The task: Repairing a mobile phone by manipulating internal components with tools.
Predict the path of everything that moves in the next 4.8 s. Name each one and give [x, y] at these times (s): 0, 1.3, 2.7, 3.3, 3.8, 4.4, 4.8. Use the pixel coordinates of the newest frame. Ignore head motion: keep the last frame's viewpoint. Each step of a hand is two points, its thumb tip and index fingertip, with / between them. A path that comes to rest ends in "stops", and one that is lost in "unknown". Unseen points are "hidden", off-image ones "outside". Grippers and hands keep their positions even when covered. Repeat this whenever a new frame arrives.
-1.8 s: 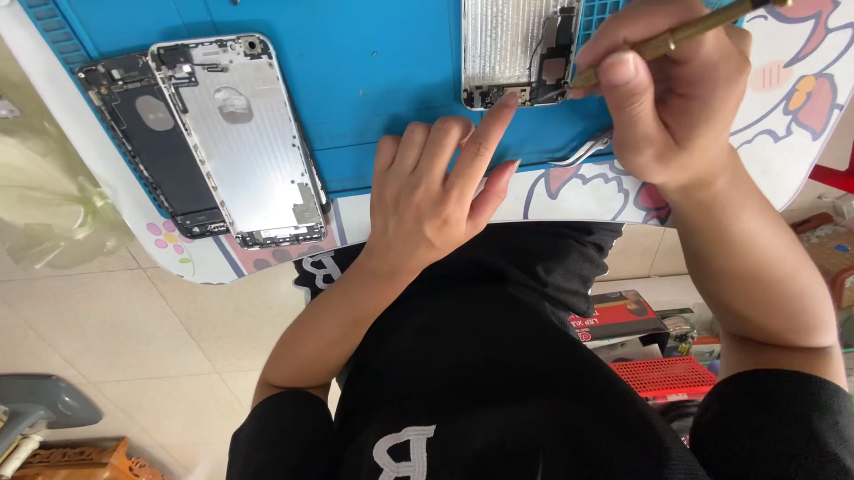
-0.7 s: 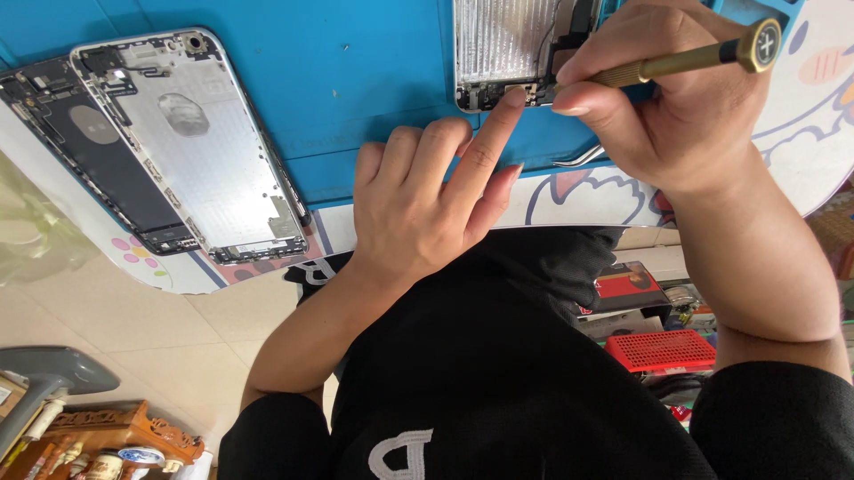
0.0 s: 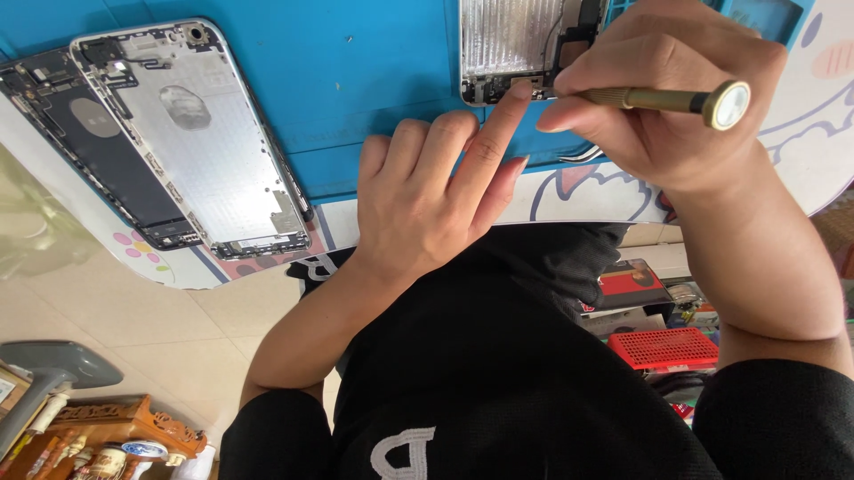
gold precision screwdriver: [647, 99] hidden [523, 69] [463, 97] [607, 121] [601, 144] [606, 142]
left hand: [522, 155]/[522, 87] [509, 164]/[500, 100] [501, 224]/[479, 191] [472, 234]/[468, 235] [470, 198]/[430, 174] [464, 192]/[437, 176] [463, 191]/[439, 195]
right hand: [530, 124]/[577, 81] [575, 134]/[649, 106] [532, 99]/[526, 81] [430, 109]/[452, 91] [606, 118]/[617, 92] [578, 152]/[590, 125] [593, 151]/[612, 124]

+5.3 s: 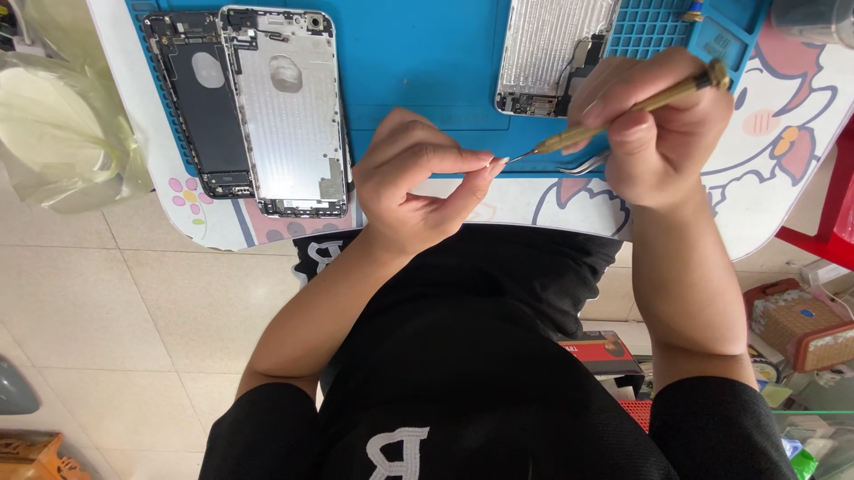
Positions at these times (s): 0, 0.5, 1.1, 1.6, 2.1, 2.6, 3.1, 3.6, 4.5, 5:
gold precision screwdriver: [618, 116] [610, 132] [612, 127] [608, 130] [609, 130] [612, 129] [616, 124] [615, 125] [620, 85] [610, 90]
left hand: [498, 158]/[482, 159] [503, 161]/[492, 158] [504, 162]/[493, 161] [504, 165]/[493, 161] [507, 162]/[496, 161] [507, 164]/[496, 164] [514, 170]/[498, 160] [510, 167]/[496, 162] [519, 151]/[522, 124] [521, 149]/[522, 130]
right hand: [625, 126]/[606, 108] [606, 147]/[590, 125] [617, 144]/[595, 125] [597, 147]/[585, 122] [600, 143]/[585, 125] [600, 143]/[585, 125] [611, 141]/[595, 116] [608, 143]/[591, 122] [602, 77]/[596, 92] [586, 87]/[589, 93]

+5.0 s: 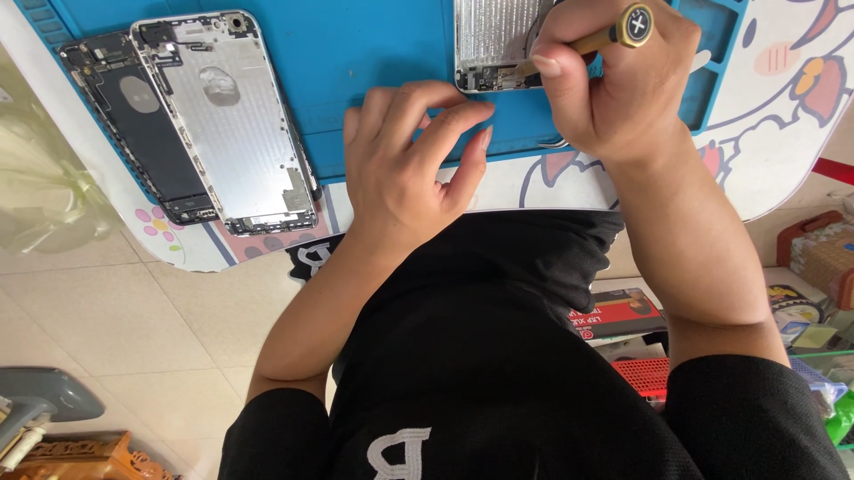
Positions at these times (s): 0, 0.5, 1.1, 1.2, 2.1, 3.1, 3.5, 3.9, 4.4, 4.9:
gold precision screwdriver: [583, 47] [580, 53] [557, 88] [557, 75] hidden hidden hidden hidden [680, 165] [619, 236]
left hand: [489, 131]/[485, 110] [489, 134]/[485, 116] [486, 133]/[486, 114] [483, 134]/[483, 118] [479, 144]/[475, 129] [475, 148]/[473, 132] [470, 151]/[471, 140] [472, 168]/[470, 161] [472, 182]/[472, 170] [478, 185]/[475, 176]
right hand: [553, 49]/[560, 53] [532, 51]/[553, 54] [490, 102]/[516, 76] [502, 92]/[520, 46] [538, 85]/[561, 77] [494, 98]/[557, 88] [484, 96]/[551, 84] [494, 89]/[571, 79] [705, 196]/[681, 161] [604, 273]/[614, 244]

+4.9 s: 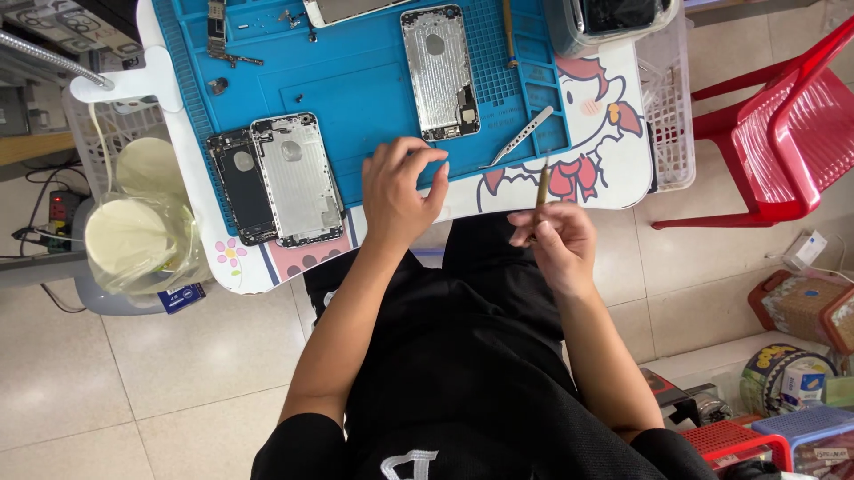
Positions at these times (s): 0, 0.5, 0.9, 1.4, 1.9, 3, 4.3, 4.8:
gold precision screwdriver: [542, 197] [566, 133] [565, 111] [565, 104] [525, 123] [500, 135] [499, 130] [513, 121]
small black phone bracket: [299, 97] [299, 97] [299, 97] [299, 97] [299, 97] [298, 105] hidden [346, 114]
left hand: [446, 166]/[443, 160] [453, 165]/[450, 154] [457, 162]/[454, 148] [456, 157]/[453, 145] [454, 159]/[449, 145] [291, 110]/[283, 110] [286, 111]/[282, 120] [341, 115]/[332, 125]
right hand: [544, 226]/[541, 204] [612, 150]/[565, 107] [591, 130]/[569, 86] [594, 116]/[576, 73] [511, 119]/[517, 105] [484, 132]/[481, 128] [484, 130]/[481, 122] [505, 125]/[491, 127]

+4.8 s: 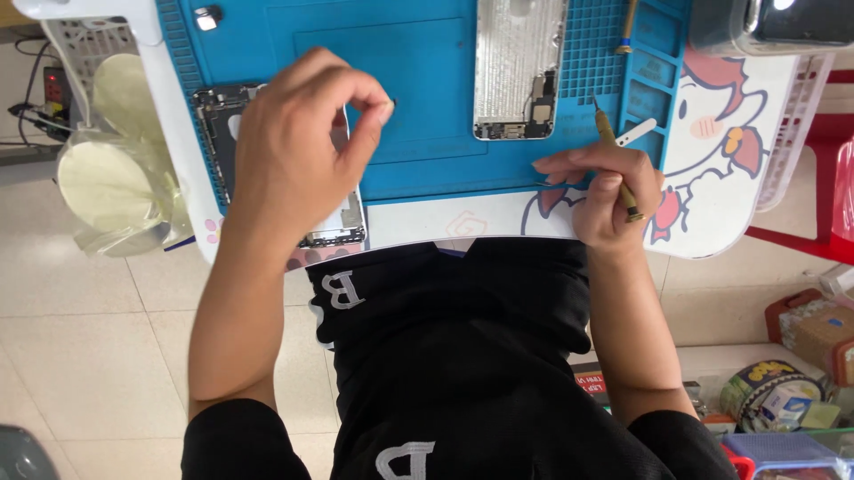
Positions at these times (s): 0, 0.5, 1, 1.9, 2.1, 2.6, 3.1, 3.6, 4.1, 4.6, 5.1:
gold precision screwdriver: [615, 160] [591, 158] [583, 160] [578, 159] [586, 155] [586, 152] [587, 158] [586, 162] [585, 163] [579, 161] [573, 162]
small black phone bracket: [394, 103] [510, 172] [517, 172] [524, 165] [532, 166] [537, 165] [531, 176] stops
left hand: [386, 102]/[370, 114] [509, 178]/[497, 173] [515, 182]/[502, 177] [522, 169]/[510, 164] [531, 169]/[519, 164] [536, 169]/[524, 162] [524, 196]/[515, 180] [524, 190]/[517, 173] [524, 186]/[524, 177] [525, 186]/[517, 175] [519, 182]/[522, 171]
right hand: [604, 166]/[581, 152] [530, 178]/[544, 153] [522, 180]/[535, 166] [531, 172]/[537, 155] [535, 166]/[546, 155] [541, 163]/[550, 159] [540, 165]/[547, 163] [531, 174]/[545, 168] [529, 179]/[541, 168] [529, 173]/[544, 170] [535, 171]/[542, 171]

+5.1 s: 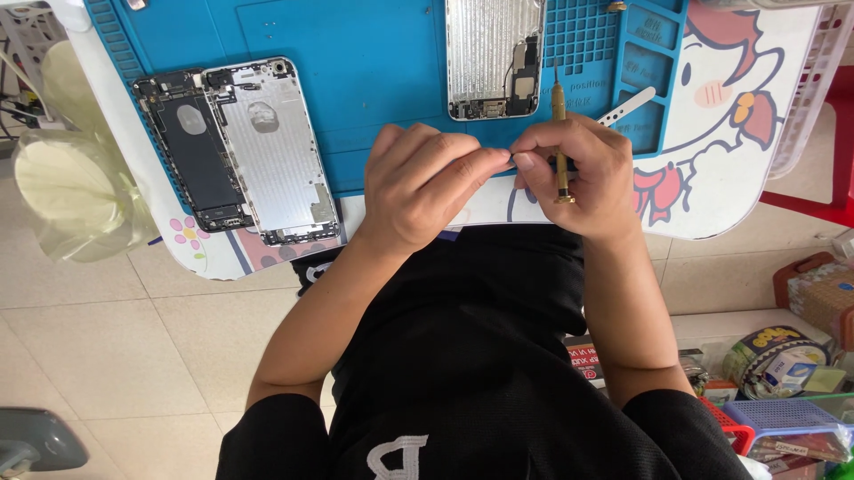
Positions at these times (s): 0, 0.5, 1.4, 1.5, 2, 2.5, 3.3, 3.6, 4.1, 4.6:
gold precision screwdriver: [560, 136] [565, 136] [555, 93] [547, 90] [535, 96] [532, 100] [545, 100] [545, 113] [540, 117] [544, 108]
small black phone bracket: [512, 159] [506, 158] [499, 110] [493, 108] hidden hidden [479, 109] stops
left hand: [500, 163]/[500, 152] [504, 170]/[494, 151] [477, 178]/[476, 173] [475, 173]/[476, 165] [479, 170]/[484, 132] [479, 173]/[479, 124] [479, 174]/[477, 121] [479, 171]/[477, 118] stops
right hand: [518, 149]/[526, 149] [508, 157]/[520, 145] [510, 114]/[518, 110] [507, 115]/[511, 108] [489, 120]/[498, 108] [488, 130]/[487, 106] [507, 128]/[499, 112] [523, 136]/[499, 116] [517, 139]/[491, 120] [522, 127]/[504, 116]

